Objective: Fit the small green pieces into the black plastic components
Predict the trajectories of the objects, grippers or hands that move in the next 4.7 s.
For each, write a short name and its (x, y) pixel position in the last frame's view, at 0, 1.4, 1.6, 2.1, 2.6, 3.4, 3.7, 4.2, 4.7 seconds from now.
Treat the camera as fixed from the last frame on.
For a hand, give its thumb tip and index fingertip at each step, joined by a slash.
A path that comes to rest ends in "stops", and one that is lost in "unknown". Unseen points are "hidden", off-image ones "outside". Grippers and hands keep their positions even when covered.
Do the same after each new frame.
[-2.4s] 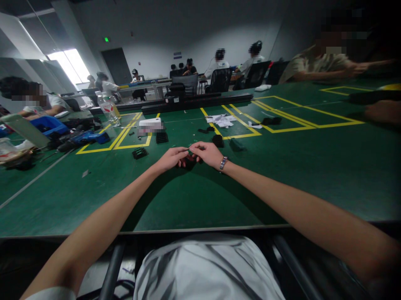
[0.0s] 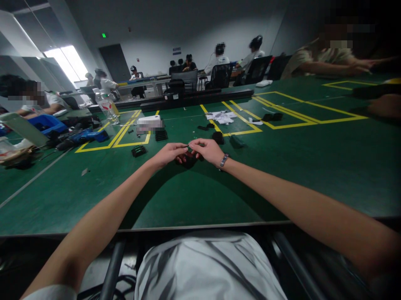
small black plastic component with green insert: (189, 151) (181, 151) (182, 149) (181, 152) (183, 151) (190, 146) (188, 150) stops
left hand: (189, 150)/(192, 150) (159, 130)/(165, 136) (160, 131)/(170, 135) (161, 130)/(174, 134) (161, 129)/(174, 134) (189, 145)/(190, 147) (188, 148)/(190, 150) stops
right hand: (189, 146)/(190, 147) (184, 150)/(186, 153) (186, 148)/(187, 150) (184, 152)/(184, 154) (185, 150)/(186, 153) (191, 142)/(192, 144) (189, 144)/(190, 147) stops

